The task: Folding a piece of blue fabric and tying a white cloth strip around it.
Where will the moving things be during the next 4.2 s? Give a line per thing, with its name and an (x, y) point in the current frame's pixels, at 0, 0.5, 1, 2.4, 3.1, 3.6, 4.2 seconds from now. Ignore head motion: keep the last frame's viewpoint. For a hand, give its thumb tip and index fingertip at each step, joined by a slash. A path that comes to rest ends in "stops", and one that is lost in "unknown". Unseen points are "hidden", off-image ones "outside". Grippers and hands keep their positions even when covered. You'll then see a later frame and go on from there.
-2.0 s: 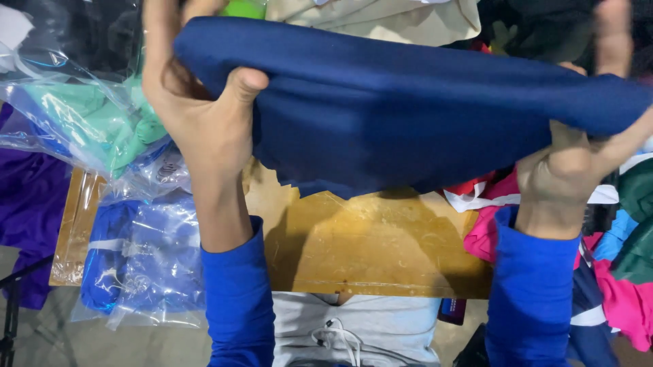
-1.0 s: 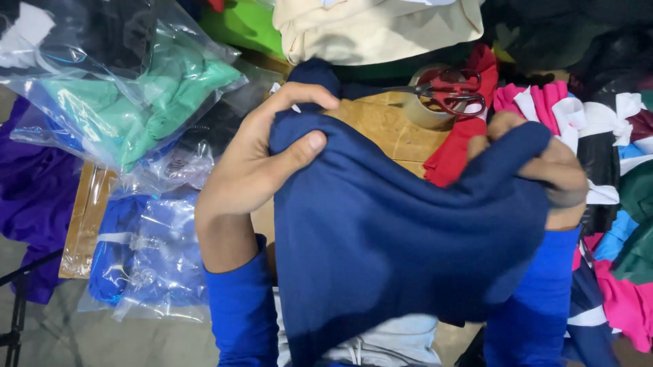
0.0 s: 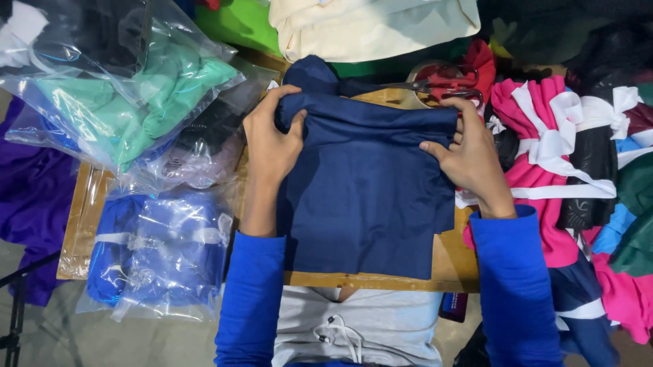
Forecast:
navy blue fabric piece: (365, 186) (356, 183) (359, 179) (361, 173) (365, 188) (367, 184) (371, 186)
left hand: (301, 106)/(299, 84) (293, 108)/(290, 83) (283, 109)/(285, 84) (286, 98)/(285, 91) (298, 113)/(291, 103) (310, 115)/(298, 91) (328, 147)/(324, 114)
right hand: (423, 147)/(441, 102) (413, 141)/(436, 88) (468, 106)/(463, 103) (432, 131)/(448, 111) (429, 144)/(438, 130) (417, 135)/(439, 99) (409, 154)/(431, 130)

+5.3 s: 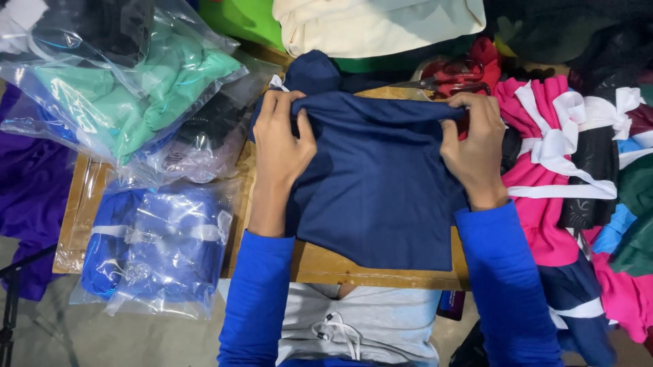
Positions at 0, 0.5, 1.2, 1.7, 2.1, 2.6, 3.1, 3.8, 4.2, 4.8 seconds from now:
navy blue fabric piece: (373, 178) (376, 175) (372, 171) (373, 168) (378, 216) (364, 176) (361, 177) (364, 180) stops
left hand: (300, 112)/(305, 99) (292, 106)/(300, 94) (277, 100)/(291, 89) (285, 98)/(296, 91) (312, 158)/(321, 144) (290, 109)/(301, 100) (300, 118)/(308, 101) (285, 121)/(304, 107) (286, 142)/(303, 134) (317, 130)/(307, 132)
right hand: (443, 116)/(451, 108) (487, 94)/(467, 94) (454, 105)/(461, 89) (467, 103)/(466, 85) (476, 201)/(455, 191) (440, 125)/(444, 107) (423, 141)/(430, 124) (434, 134)/(430, 124) (429, 164)/(425, 150) (405, 150)/(413, 122)

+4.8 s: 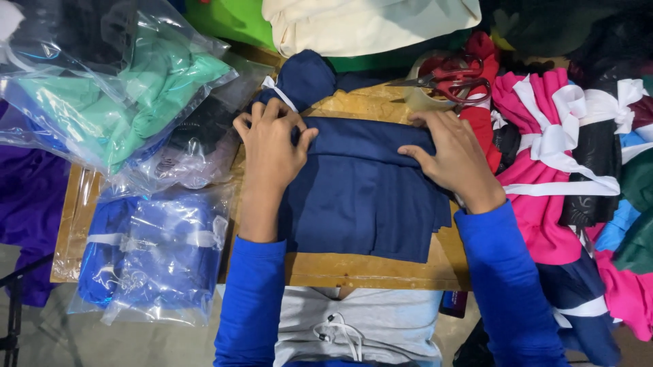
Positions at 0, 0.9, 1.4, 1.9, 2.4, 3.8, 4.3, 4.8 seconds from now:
navy blue fabric piece: (361, 187) (363, 186) (364, 183) (362, 188) (363, 195) (372, 113) (368, 166) (367, 162)
left hand: (311, 132)/(301, 135) (311, 161)/(321, 128) (294, 119)/(308, 108) (310, 127)/(305, 142) (309, 150)/(308, 122) (305, 138)/(310, 118) (312, 188)/(320, 171) (311, 180)/(318, 162)
right hand: (401, 150)/(409, 121) (419, 130)/(412, 118) (423, 133)/(422, 120) (403, 148)/(412, 149) (400, 165)/(408, 141) (451, 120)/(456, 123) (420, 198)/(436, 180) (426, 189)/(438, 168)

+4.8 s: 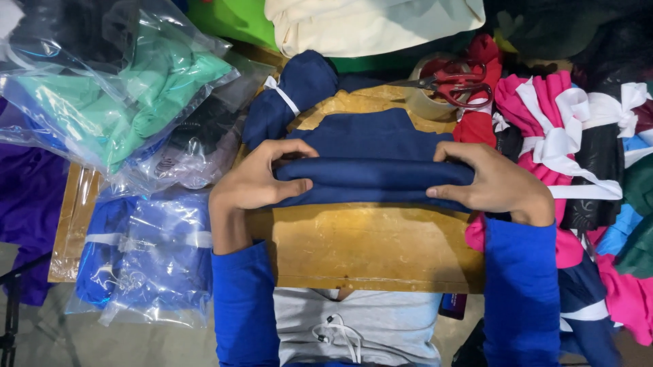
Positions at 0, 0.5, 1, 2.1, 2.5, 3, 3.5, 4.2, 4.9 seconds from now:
navy blue fabric piece: (369, 165) (367, 170) (366, 170) (367, 171) (368, 169) (369, 164) (367, 153) stops
left hand: (313, 183)/(320, 164) (319, 171)/(320, 170) (324, 164)/(316, 123) (297, 119)/(306, 109) (344, 187)/(351, 180) (344, 193)/(351, 173) (332, 213)/(348, 159) (334, 179)/(339, 151) (326, 182)/(333, 141)
right hand: (428, 192)/(440, 172) (420, 191)/(425, 178) (398, 169)/(415, 120) (425, 134)/(439, 91) (384, 205)/(382, 189) (399, 215)/(388, 179) (403, 177)/(396, 155) (405, 165)/(401, 166) (410, 178)/(411, 150)

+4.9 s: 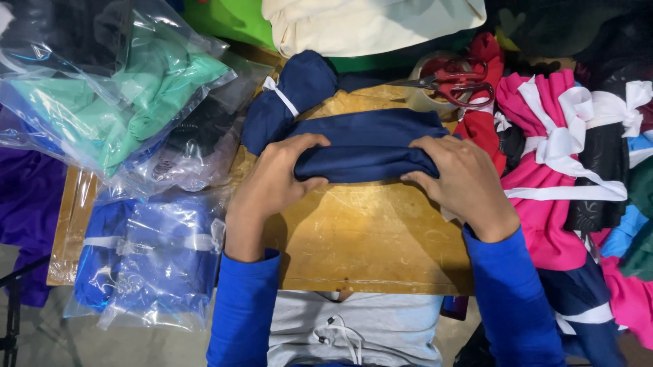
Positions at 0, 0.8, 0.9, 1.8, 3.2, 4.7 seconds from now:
navy blue fabric piece: (365, 149) (368, 202) (366, 200) (364, 193) (366, 180) (364, 213)
left hand: (324, 183)/(331, 142) (323, 172)/(328, 165) (322, 164)/(328, 153) (299, 186)/(311, 159) (289, 175)/(303, 146) (331, 197)/(330, 162)
right hand: (410, 178)/(410, 149) (417, 175)/(407, 159) (413, 170)/(404, 153) (425, 188)/(419, 169) (443, 164)/(430, 132) (404, 202)/(403, 173)

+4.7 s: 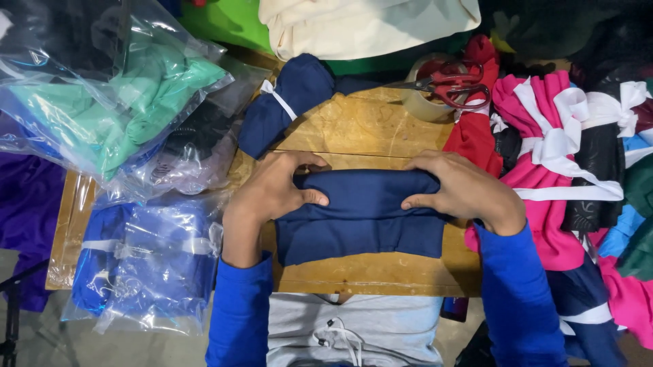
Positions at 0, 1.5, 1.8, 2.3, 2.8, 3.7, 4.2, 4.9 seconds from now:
navy blue fabric piece: (361, 214) (361, 180) (363, 173) (363, 178) (364, 193) (391, 159) (360, 177) (357, 190)
left hand: (328, 199)/(327, 164) (318, 184)/(323, 163) (320, 169)/(319, 155) (320, 177)/(320, 149) (320, 189)/(321, 167) (333, 135)/(365, 176) (374, 149)/(356, 143) (365, 173)/(367, 164)
right hand: (401, 203)/(400, 174) (406, 186)/(396, 166) (406, 176)/(399, 152) (402, 196)/(388, 147) (378, 220)/(385, 170) (385, 161)/(394, 181) (357, 193)/(367, 188) (501, 124)/(516, 96)

